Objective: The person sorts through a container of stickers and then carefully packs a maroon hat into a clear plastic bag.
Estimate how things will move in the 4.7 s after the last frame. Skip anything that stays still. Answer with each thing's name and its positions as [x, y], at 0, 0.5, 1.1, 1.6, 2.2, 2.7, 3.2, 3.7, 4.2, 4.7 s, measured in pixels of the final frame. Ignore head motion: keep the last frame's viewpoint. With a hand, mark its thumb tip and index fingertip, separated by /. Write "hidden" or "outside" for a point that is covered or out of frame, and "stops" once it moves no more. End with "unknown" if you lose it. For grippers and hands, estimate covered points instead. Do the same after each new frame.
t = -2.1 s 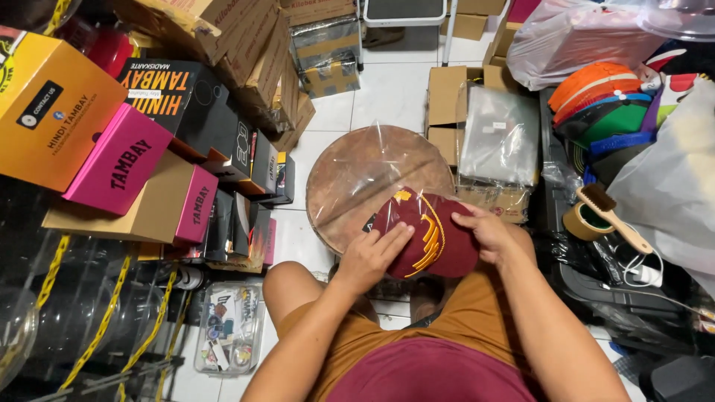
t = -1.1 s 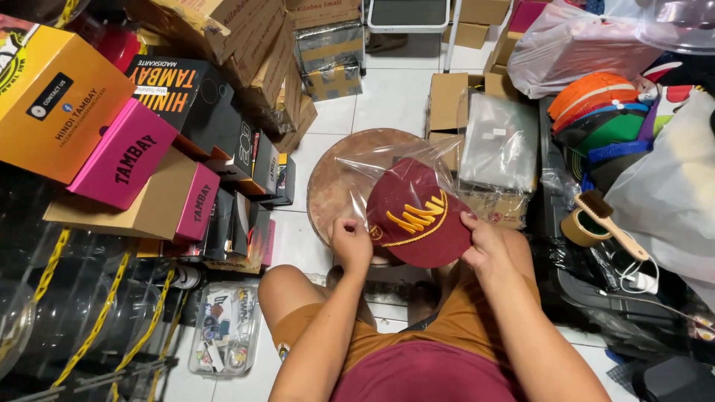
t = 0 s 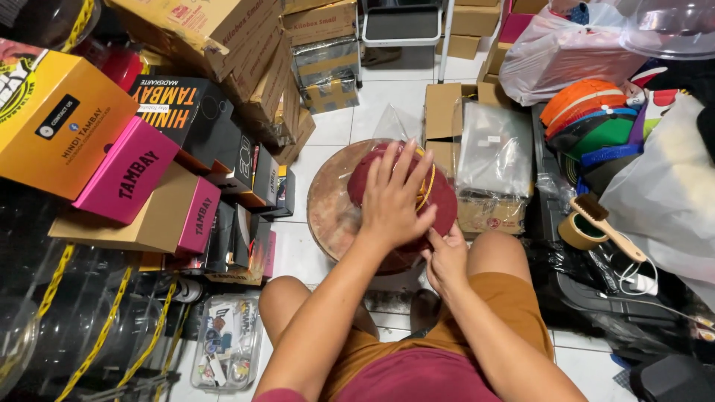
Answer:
maroon cap with gold lettering: [402, 197] [392, 171] [407, 191] [383, 179] [400, 166] [391, 183] [387, 173] [404, 179] [397, 167] [399, 169]
clear plastic bag: [398, 179] [388, 165] [386, 180] [388, 173] [399, 172] [393, 194] [386, 193] [401, 194] [402, 181] [403, 202]
left hand: [432, 210]/[428, 160] [430, 205]/[427, 167] [402, 189]/[395, 168] [467, 224]/[467, 207] [376, 221]/[369, 217] [403, 252]/[401, 254] [382, 237]/[383, 251] [409, 229]/[376, 189] [470, 213]/[464, 214] [379, 223]/[355, 218]
right hand: [425, 222]/[435, 209] [428, 208]/[430, 190] [427, 218]/[411, 209] [428, 213]/[432, 213] [423, 202]/[433, 192] [424, 203]/[432, 194] [410, 207]/[410, 209] [405, 204]/[411, 194] [409, 194]/[416, 182] [416, 198]/[422, 185]

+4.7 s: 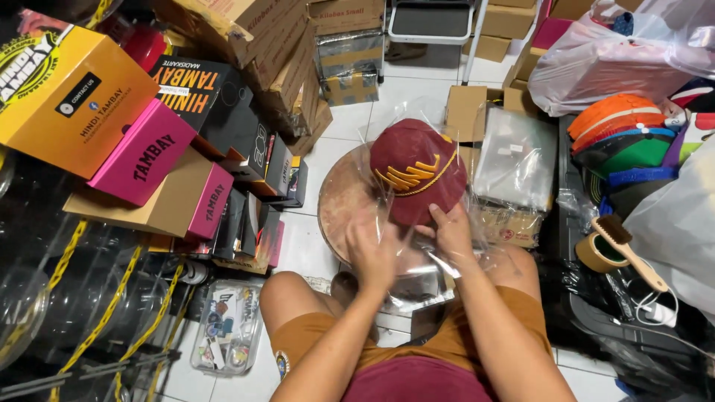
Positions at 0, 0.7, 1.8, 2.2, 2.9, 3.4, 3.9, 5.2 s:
maroon cap with gold lettering: [417, 171] [404, 165] [391, 169] [393, 173] [391, 176] [376, 166] stops
clear plastic bag: [419, 207] [415, 212] [406, 210] [411, 210] [406, 213] [400, 208] [391, 202] [382, 201]
left hand: [392, 226]/[367, 219] [440, 226]/[449, 184] [365, 218]/[359, 224] [378, 210]/[371, 214] [354, 210]/[352, 213] [375, 236]/[367, 213] [381, 243]/[371, 204] [366, 261]/[357, 211]
right hand: [432, 203]/[439, 190] [418, 226]/[424, 220] [420, 285]/[406, 258] [447, 195]/[455, 196] [451, 200]/[452, 205] [451, 198]/[457, 192] [386, 217]/[404, 181] [376, 225]/[396, 185]

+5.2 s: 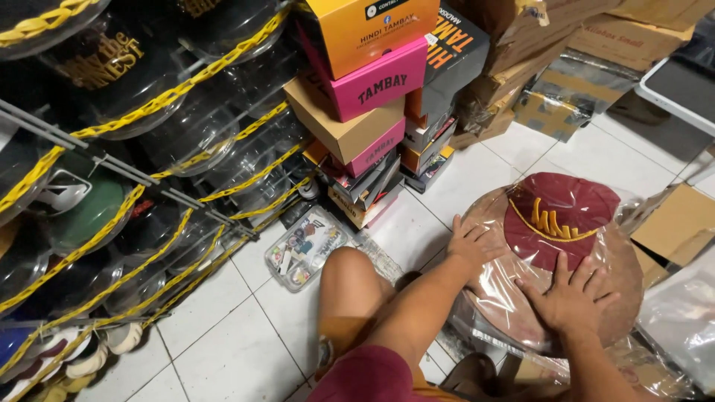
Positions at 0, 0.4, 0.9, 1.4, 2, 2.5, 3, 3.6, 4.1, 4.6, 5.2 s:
left hand: [486, 302]/[507, 248] [494, 287]/[505, 255] [501, 301]/[520, 267] [499, 300]/[514, 268] [509, 315]/[534, 268] [489, 295]/[498, 252] [473, 290]/[484, 247] [465, 269]/[481, 254] [463, 272]/[486, 249] [501, 286]/[516, 247] [517, 306]/[555, 257]
right hand: [519, 276]/[563, 252] [523, 276]/[564, 249] [534, 285]/[564, 263] [554, 346]/[575, 344] [562, 297]/[582, 281] [520, 263]/[566, 251] [526, 262]/[575, 250] [541, 271]/[581, 254] [595, 317]/[616, 324] [586, 357]/[593, 355] [587, 362]/[585, 359]

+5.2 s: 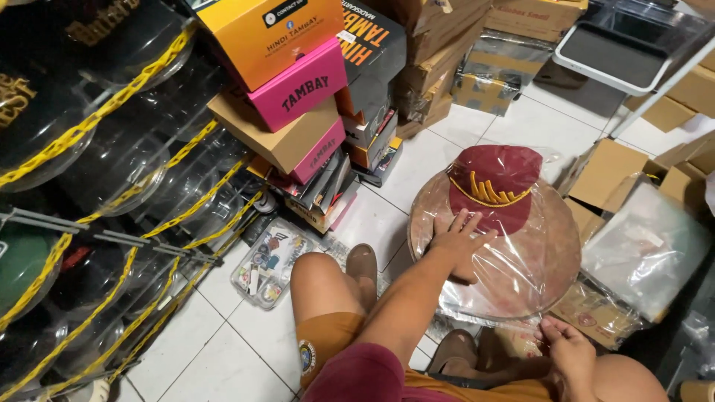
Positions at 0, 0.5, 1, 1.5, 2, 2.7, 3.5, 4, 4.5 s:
clear plastic bag: [494, 234] [494, 235] [495, 235] [495, 233] [488, 234] stops
left hand: [470, 283]/[496, 230] [475, 290]/[496, 234] [476, 291]/[496, 233] [473, 289]/[497, 232] [449, 266]/[446, 223] [439, 281]/[439, 226] [438, 281]/[441, 225] [433, 266]/[432, 221] [427, 274]/[433, 221]
right hand: [544, 321]/[543, 319] [542, 327]/[537, 335] [539, 331]/[531, 343] [552, 330]/[549, 327] [496, 257]/[523, 229] [477, 253]/[506, 222] [472, 234]/[510, 213] [473, 237]/[511, 216] [473, 240]/[509, 213]

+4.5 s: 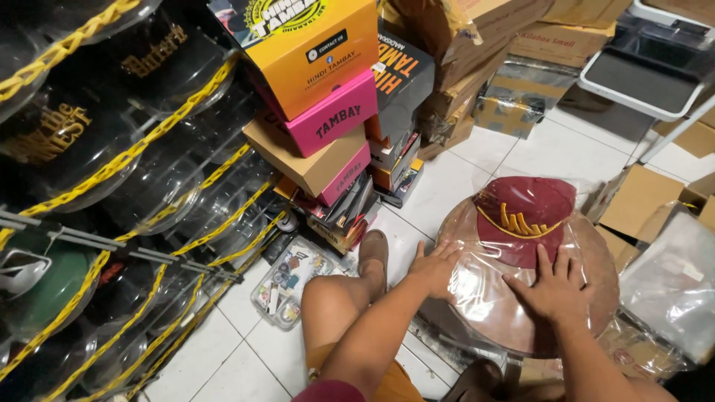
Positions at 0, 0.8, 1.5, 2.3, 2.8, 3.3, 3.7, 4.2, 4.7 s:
left hand: [455, 305]/[461, 249] [466, 304]/[463, 253] [464, 306]/[462, 249] [466, 308]/[462, 249] [466, 308]/[460, 250] [462, 307]/[461, 247] [472, 312]/[476, 255] [481, 317]/[486, 252] [497, 320]/[492, 263]
right hand: [504, 271]/[540, 244] [502, 283]/[535, 258] [503, 282]/[535, 258] [502, 283]/[537, 259] [503, 282]/[538, 259] [503, 283]/[539, 258] [514, 264]/[542, 260] [503, 282]/[534, 250] [503, 283]/[534, 251]

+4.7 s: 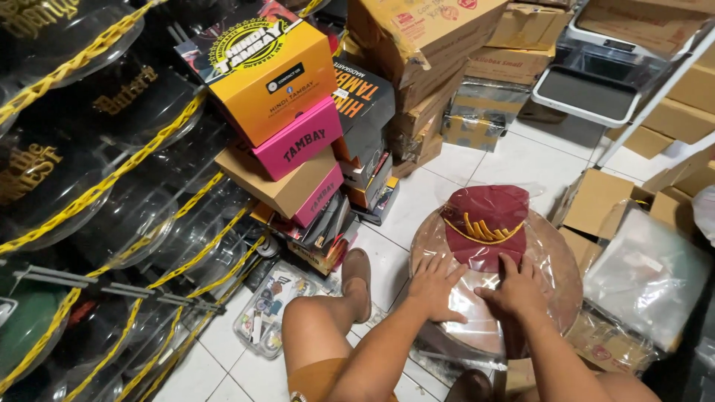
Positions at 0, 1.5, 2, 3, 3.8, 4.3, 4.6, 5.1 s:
thin adhesive backing strip: hidden hidden hidden hidden hidden hidden [479, 326] [642, 358]
left hand: [470, 323]/[462, 268] [445, 306]/[439, 277] [439, 312]/[438, 279] [428, 332]/[427, 333] [427, 330]/[434, 334] [420, 324]/[422, 325] [416, 328]/[419, 331] [420, 331]/[420, 335]
right hand: [475, 288]/[501, 254] [471, 289]/[502, 253] [472, 289]/[498, 257] [435, 353]/[433, 334] [438, 347]/[433, 345] [435, 350]/[436, 350] [550, 309]/[551, 297] outside

